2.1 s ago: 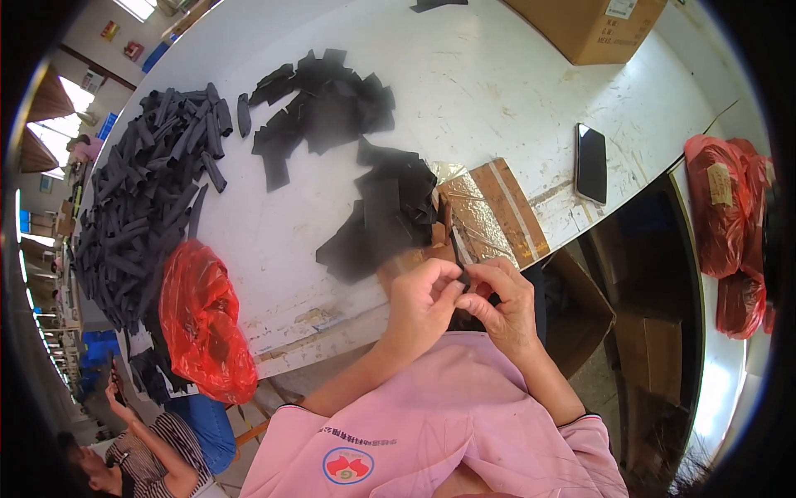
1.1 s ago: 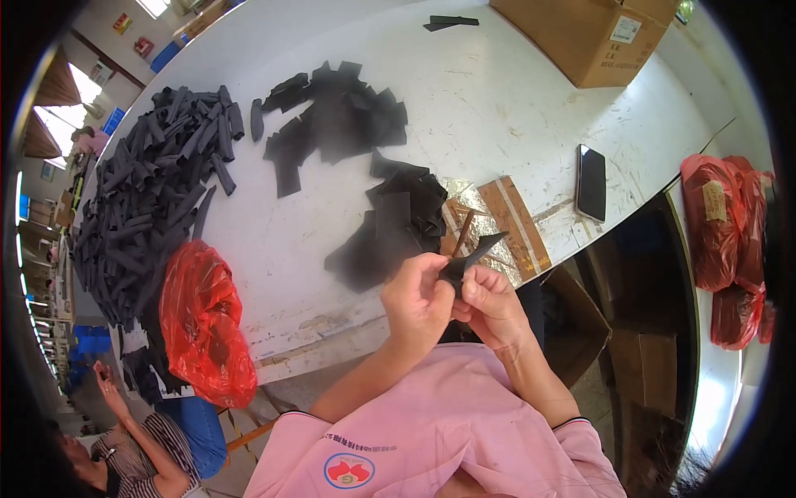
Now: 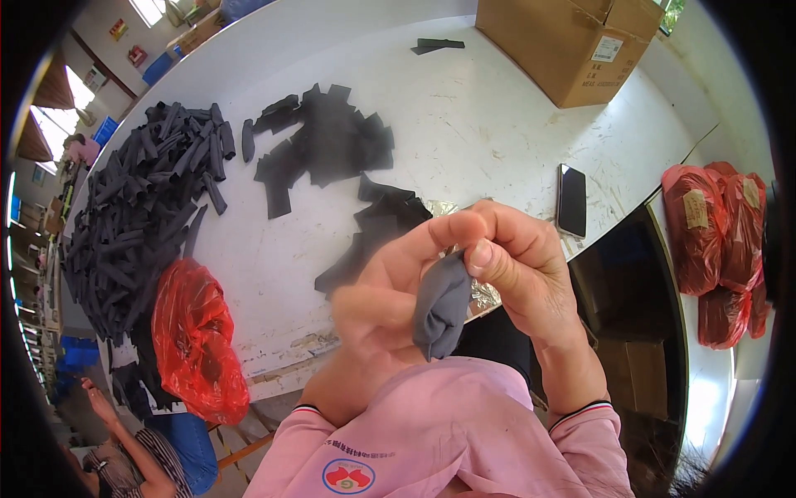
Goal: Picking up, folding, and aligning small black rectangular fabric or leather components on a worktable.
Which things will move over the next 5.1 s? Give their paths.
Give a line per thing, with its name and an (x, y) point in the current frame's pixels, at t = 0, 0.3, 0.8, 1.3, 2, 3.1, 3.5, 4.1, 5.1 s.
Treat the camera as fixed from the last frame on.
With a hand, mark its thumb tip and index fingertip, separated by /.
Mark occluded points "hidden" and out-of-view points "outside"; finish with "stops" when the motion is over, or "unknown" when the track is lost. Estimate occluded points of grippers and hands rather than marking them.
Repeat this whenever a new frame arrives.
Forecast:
black fabric sleeve: (442, 303) (442, 254) (441, 249) (414, 247) (456, 255) (430, 249) (605, 273) hidden hidden
black fabric sleeve: hidden hidden hidden hidden hidden hidden hidden (366, 281) (417, 280)
left hand: (425, 292)/(467, 224) (419, 246)/(439, 228) (430, 244)/(432, 221) (414, 269)/(406, 252) (474, 250)/(467, 247) (399, 228)/(406, 229) (336, 268)/(314, 250) (348, 266)/(345, 267) (386, 273)/(403, 266)
right hand: (466, 247)/(475, 265) (453, 235)/(452, 254) (448, 240)/(445, 258) (440, 266)/(463, 260) (453, 270)/(462, 266) (443, 270)/(465, 271) (586, 287)/(565, 307) (448, 327)/(449, 329) (418, 311)/(430, 307)

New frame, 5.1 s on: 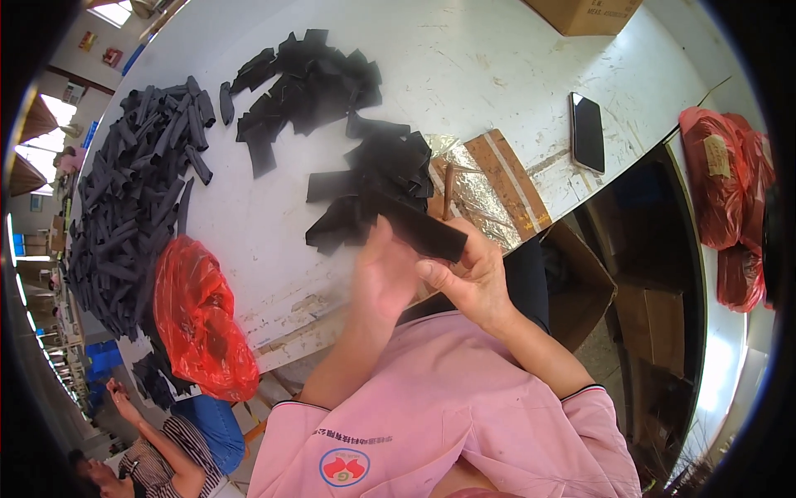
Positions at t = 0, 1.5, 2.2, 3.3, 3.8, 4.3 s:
black fabric sleeve: (415, 227) (400, 238) (405, 240) (417, 180) (455, 189) (433, 180)
left hand: (380, 222)/(399, 211) (404, 257)/(404, 255) (392, 249)/(387, 224) (391, 161)/(414, 130) (438, 186)/(446, 169) (464, 189)/(454, 169)
right hand: (419, 263)/(433, 257) (431, 266)/(436, 259) (423, 254)/(425, 267) (447, 155)/(457, 179) (461, 178)/(463, 190) (442, 212)/(456, 202)

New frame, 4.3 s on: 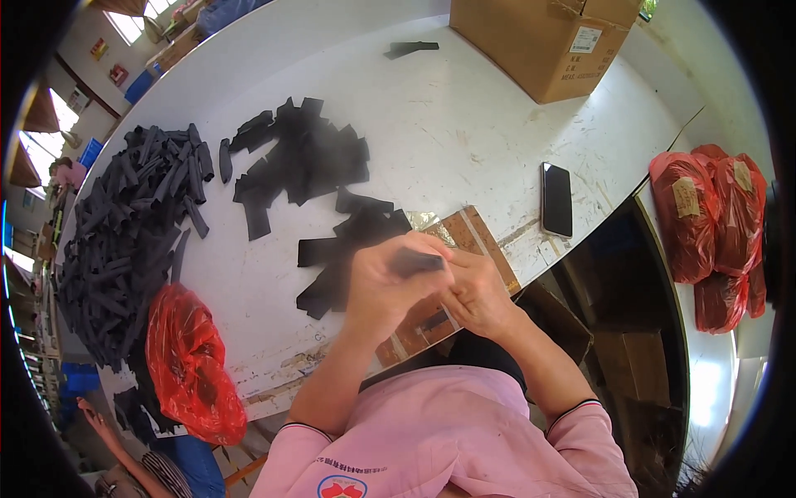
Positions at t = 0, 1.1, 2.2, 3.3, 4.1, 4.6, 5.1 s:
black fabric sleeve: (415, 263) (436, 275) (575, 213) hidden hidden hidden hidden
black fabric sleeve: (323, 251) (323, 251) (323, 250) (485, 316) (480, 321) (475, 321) (452, 331)
left hand: (440, 276)/(433, 258) (438, 275)/(439, 261) (308, 245)/(295, 237) (450, 343)/(456, 320) (444, 334)/(449, 322) (439, 336)/(443, 326) (447, 331)/(443, 328)
right hand: (422, 287)/(434, 278) (426, 292)/(430, 283) (566, 235)/(541, 279) (491, 306)/(475, 298) (481, 311)/(470, 309) (471, 315)/(471, 305) (449, 343)/(456, 327)

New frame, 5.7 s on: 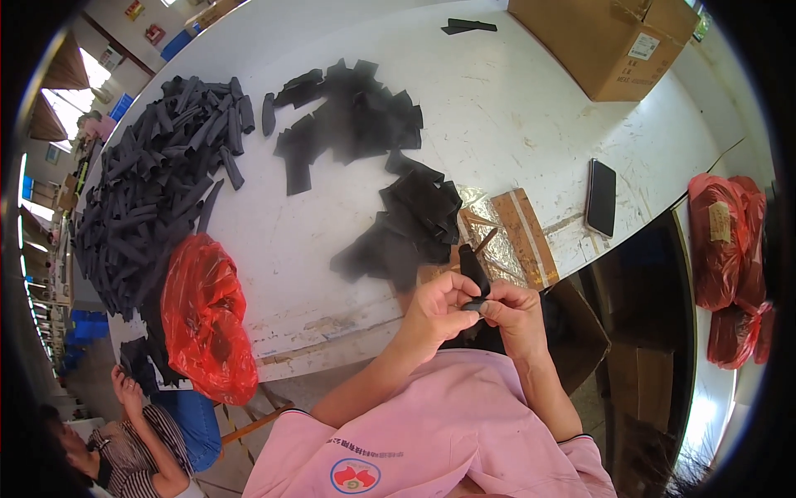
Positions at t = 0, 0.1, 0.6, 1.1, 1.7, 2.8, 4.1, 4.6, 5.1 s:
black fabric sleeve: (474, 276) (467, 279) (485, 325) (480, 305) (468, 250) (487, 239) hidden hidden hidden
black fabric sleeve: hidden hidden hidden hidden hidden hidden (426, 203) (443, 332) (455, 334)
left hand: (475, 311)/(473, 292) (462, 294)/(463, 277) (486, 339)/(496, 297) (456, 291)/(459, 263) (448, 242)/(460, 221) (503, 247)/(500, 241) (424, 208)/(417, 206) (425, 326)/(421, 320) (442, 307)/(446, 304)
right hand: (481, 303)/(484, 302) (479, 305)/(478, 307) (495, 306)/(489, 311) (488, 294)/(493, 295) (480, 236)/(481, 256) (470, 267)/(479, 263) (542, 315)/(535, 322) (443, 333)/(449, 320) (457, 329)/(470, 327)

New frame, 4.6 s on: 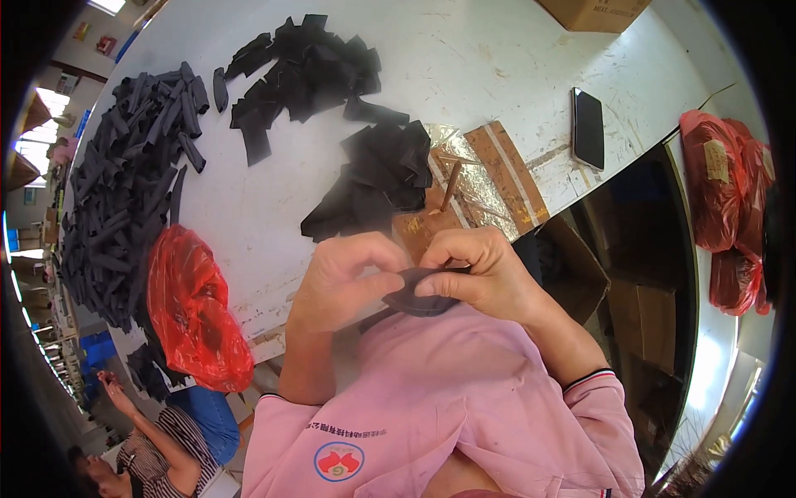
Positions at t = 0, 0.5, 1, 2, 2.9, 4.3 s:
black fabric sleeve: (423, 291) (438, 291) (447, 297) (443, 304) (444, 313) (452, 219)
left hand: (402, 288)/(397, 281) (419, 264)/(423, 259) (418, 267)/(424, 264) (420, 272)/(418, 275) (412, 283)/(421, 278) (414, 250)/(417, 245)
right hand: (422, 294)/(428, 278) (439, 286)/(455, 282) (442, 283)/(453, 279) (439, 289)/(448, 289) (433, 301)/(449, 296) (437, 264)/(442, 256)

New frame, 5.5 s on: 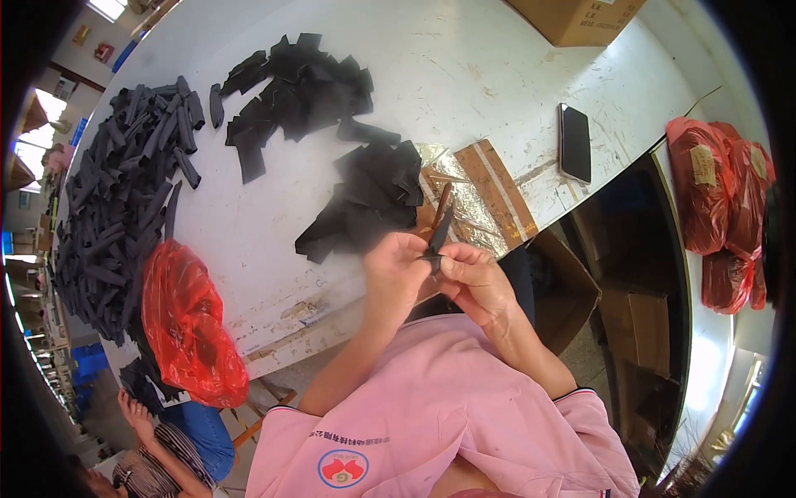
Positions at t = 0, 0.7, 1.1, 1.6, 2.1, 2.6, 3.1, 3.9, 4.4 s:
black fabric sleeve: (438, 239) (474, 284) (444, 251) (451, 263) (456, 247) (460, 221) (400, 189) (426, 201) (451, 203)
left hand: (431, 262)/(426, 246) (465, 318)/(470, 272) (433, 271)/(418, 268) (456, 279)/(450, 221) (425, 251)/(445, 194) (429, 218)/(440, 170) (388, 192)/(412, 158) (418, 211)/(419, 196) (482, 212)/(470, 189)
right hand: (444, 260)/(441, 256) (479, 283)/(485, 286) (459, 273)/(468, 268) (466, 255)/(484, 246) (475, 184)/(473, 209) (449, 179)/(452, 203) (431, 179)/(437, 202) (439, 223)/(461, 221) (438, 230)/(447, 222)

